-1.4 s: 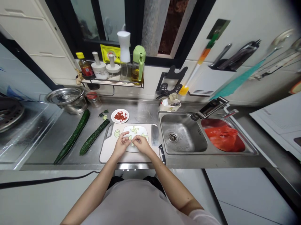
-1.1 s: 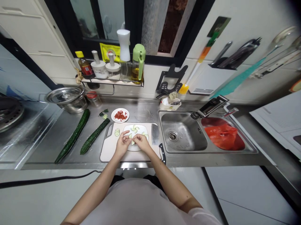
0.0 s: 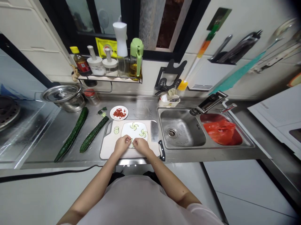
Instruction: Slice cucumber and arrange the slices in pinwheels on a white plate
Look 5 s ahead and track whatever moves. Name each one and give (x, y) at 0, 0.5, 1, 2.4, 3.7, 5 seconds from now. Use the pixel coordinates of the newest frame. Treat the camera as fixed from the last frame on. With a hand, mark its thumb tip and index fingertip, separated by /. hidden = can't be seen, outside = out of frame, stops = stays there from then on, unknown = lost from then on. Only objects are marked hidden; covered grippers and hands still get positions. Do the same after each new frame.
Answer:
thin cucumber slice: (116, 131) (116, 131) (116, 131) (116, 131) (116, 130) (129, 133)
left hand: (130, 141)/(131, 139) (130, 140)/(131, 139) (131, 141)/(131, 140) (121, 140)/(121, 136) (117, 132)/(114, 131) (128, 134)/(125, 128)
right hand: (135, 142)/(134, 144) (134, 143)/(133, 143) (133, 145)/(133, 144) (147, 143)/(146, 140) (149, 141)/(149, 137) (134, 132)/(132, 128)

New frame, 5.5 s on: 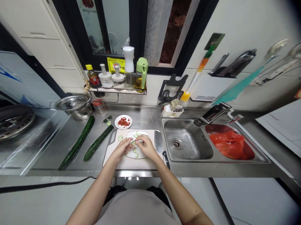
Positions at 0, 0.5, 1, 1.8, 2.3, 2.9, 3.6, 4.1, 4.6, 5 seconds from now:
thin cucumber slice: (134, 143) (134, 140) (136, 143) (135, 146) (135, 151) (135, 152) stops
left hand: (132, 138)/(133, 139) (135, 142)/(133, 134) (136, 141)/(133, 133) (132, 145)/(132, 143) (132, 150)/(133, 149) (132, 152)/(133, 152) (135, 150)/(134, 151) stops
right hand: (136, 141)/(135, 142) (137, 143)/(137, 144) (138, 143)/(138, 144) (137, 144)/(137, 145) (138, 148)/(137, 149) (138, 149)/(137, 151) stops

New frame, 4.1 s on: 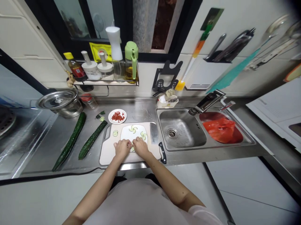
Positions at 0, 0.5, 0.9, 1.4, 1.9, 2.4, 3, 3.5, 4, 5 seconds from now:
left hand: (131, 145)/(131, 146) (131, 144)/(131, 146) (131, 144)/(131, 146) (131, 144)/(131, 146) (130, 144)/(131, 146) (130, 146)/(129, 146) (130, 146)/(130, 144) (131, 146)/(131, 146) (123, 139)/(124, 138) (118, 134)/(118, 133)
right hand: (134, 144)/(133, 144) (135, 143)/(135, 144) (136, 144)/(135, 144) (138, 142)/(137, 141) (139, 143)/(137, 143) (136, 148)/(133, 147) (136, 148)/(133, 146) (137, 148)/(133, 147) (138, 144)/(135, 143) (141, 141)/(137, 141)

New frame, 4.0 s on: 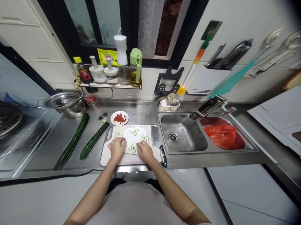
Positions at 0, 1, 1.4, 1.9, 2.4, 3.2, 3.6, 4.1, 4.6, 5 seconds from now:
thin cucumber slice: (117, 135) (120, 136) (128, 137) stops
left hand: (125, 141)/(125, 140) (120, 135)/(119, 134) (129, 139)/(128, 133) (128, 135)/(127, 132) (127, 137)/(125, 131) (124, 138)/(125, 133) (124, 138)/(126, 133) stops
right hand: (139, 146)/(136, 145) (142, 143)/(138, 143) (130, 138)/(128, 138) (130, 137)/(127, 137) (129, 138)/(128, 138) stops

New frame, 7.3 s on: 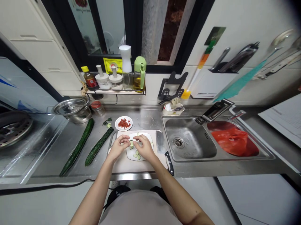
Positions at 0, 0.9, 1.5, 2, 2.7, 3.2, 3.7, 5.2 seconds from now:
left hand: (131, 142)/(130, 138) (133, 144)/(131, 135) (132, 143)/(132, 135) (128, 141)/(127, 140) (128, 144)/(128, 144) (127, 145)/(128, 143) (130, 143)/(131, 144) (131, 143)/(131, 145)
right hand: (135, 141)/(133, 139) (135, 144)/(135, 146) (136, 143)/(136, 145) (133, 140)/(133, 141) (133, 141)/(132, 142) stops

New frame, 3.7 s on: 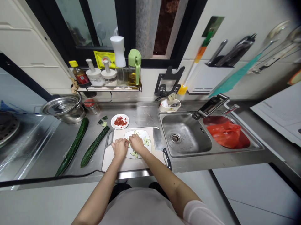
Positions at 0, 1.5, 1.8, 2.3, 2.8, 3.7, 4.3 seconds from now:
left hand: (128, 142)/(128, 142) (128, 141)/(129, 143) (128, 141)/(129, 143) (127, 141)/(129, 142) (115, 138)/(115, 135) (125, 149)/(125, 148) (121, 151)/(121, 150)
right hand: (130, 140)/(130, 140) (130, 144)/(130, 142) (131, 144)/(130, 143) (134, 142)/(133, 141) (150, 135)/(148, 133) (128, 118)/(127, 119) (123, 117)/(122, 118)

